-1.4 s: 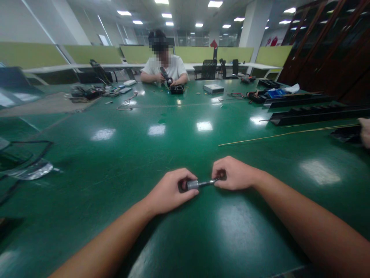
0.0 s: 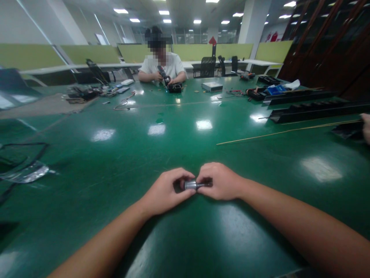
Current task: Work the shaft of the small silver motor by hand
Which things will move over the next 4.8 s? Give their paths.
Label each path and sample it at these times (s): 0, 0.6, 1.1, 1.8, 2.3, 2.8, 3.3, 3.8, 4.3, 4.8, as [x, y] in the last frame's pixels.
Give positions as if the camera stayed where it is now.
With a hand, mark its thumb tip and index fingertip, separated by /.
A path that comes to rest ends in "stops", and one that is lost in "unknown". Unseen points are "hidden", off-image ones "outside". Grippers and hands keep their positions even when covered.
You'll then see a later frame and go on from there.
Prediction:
left hand: [194, 191]/[196, 181] [190, 195]/[189, 188] [191, 194]/[190, 188] [191, 195]/[190, 189] [191, 195]/[189, 189] [191, 195]/[189, 189] [192, 189]/[195, 183] [192, 195]/[192, 186] stops
right hand: [199, 190]/[198, 188] [199, 192]/[197, 189] [200, 192]/[200, 190] [204, 191]/[204, 189] [213, 186]/[212, 186] [215, 187]/[214, 184] [197, 189]/[196, 187] [201, 190]/[201, 188] [212, 187]/[211, 186] [215, 186]/[214, 185]

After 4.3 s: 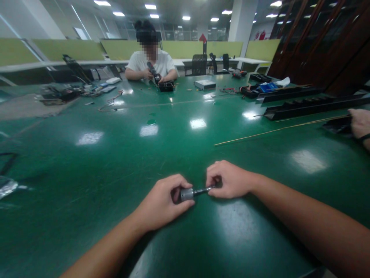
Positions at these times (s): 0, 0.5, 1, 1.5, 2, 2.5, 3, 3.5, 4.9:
right hand: [211, 193]/[211, 191] [215, 192]/[214, 190] [198, 196]/[196, 193] [202, 197]/[198, 194] [204, 197]/[201, 193] [206, 197]/[206, 193] [211, 194]/[212, 192] [218, 188]/[216, 187] [203, 196]/[201, 193]

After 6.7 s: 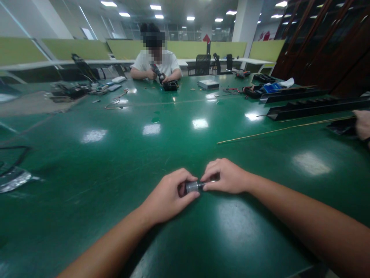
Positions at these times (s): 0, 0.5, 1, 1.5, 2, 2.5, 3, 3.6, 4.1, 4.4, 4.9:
right hand: [204, 190]/[203, 186] [202, 189]/[199, 185] [202, 190]/[199, 186] [206, 188]/[205, 185] [214, 185]/[213, 183] [219, 183]/[218, 180] [202, 187]/[199, 185] [202, 189]/[201, 186] [207, 187]/[205, 185] [211, 185]/[211, 184] [214, 185]/[213, 184]

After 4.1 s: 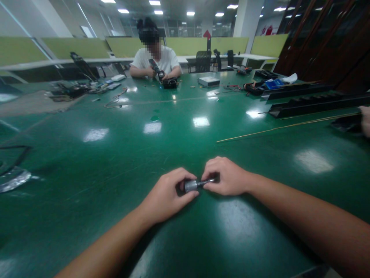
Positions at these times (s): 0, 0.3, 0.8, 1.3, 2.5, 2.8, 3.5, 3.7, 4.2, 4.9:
right hand: [206, 187]/[204, 185] [210, 185]/[210, 184] [213, 185]/[212, 183] [218, 180]/[216, 179] [199, 187]/[197, 184] [200, 188]/[198, 185] [202, 189]/[200, 186] [203, 188]/[202, 185] [208, 186]/[207, 184] [213, 183]/[212, 182]

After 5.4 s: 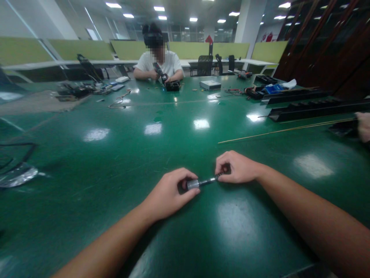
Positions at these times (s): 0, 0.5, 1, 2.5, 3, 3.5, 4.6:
right hand: [221, 179]/[219, 178] [211, 186]/[210, 184] [203, 190]/[201, 187] [206, 190]/[203, 187] [210, 188]/[209, 186] [217, 185]/[215, 184] [218, 185]/[217, 183]

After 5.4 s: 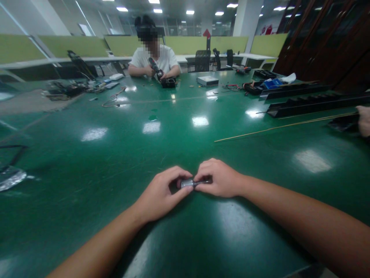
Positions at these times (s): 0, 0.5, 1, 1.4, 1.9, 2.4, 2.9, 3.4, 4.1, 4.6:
right hand: [196, 189]/[196, 186] [197, 190]/[195, 186] [197, 190]/[195, 186] [197, 190]/[196, 186] [197, 190]/[195, 186] [197, 190]/[196, 186] [197, 190]/[195, 186] [201, 189]/[199, 186] [217, 181]/[214, 181] [206, 188]/[205, 185]

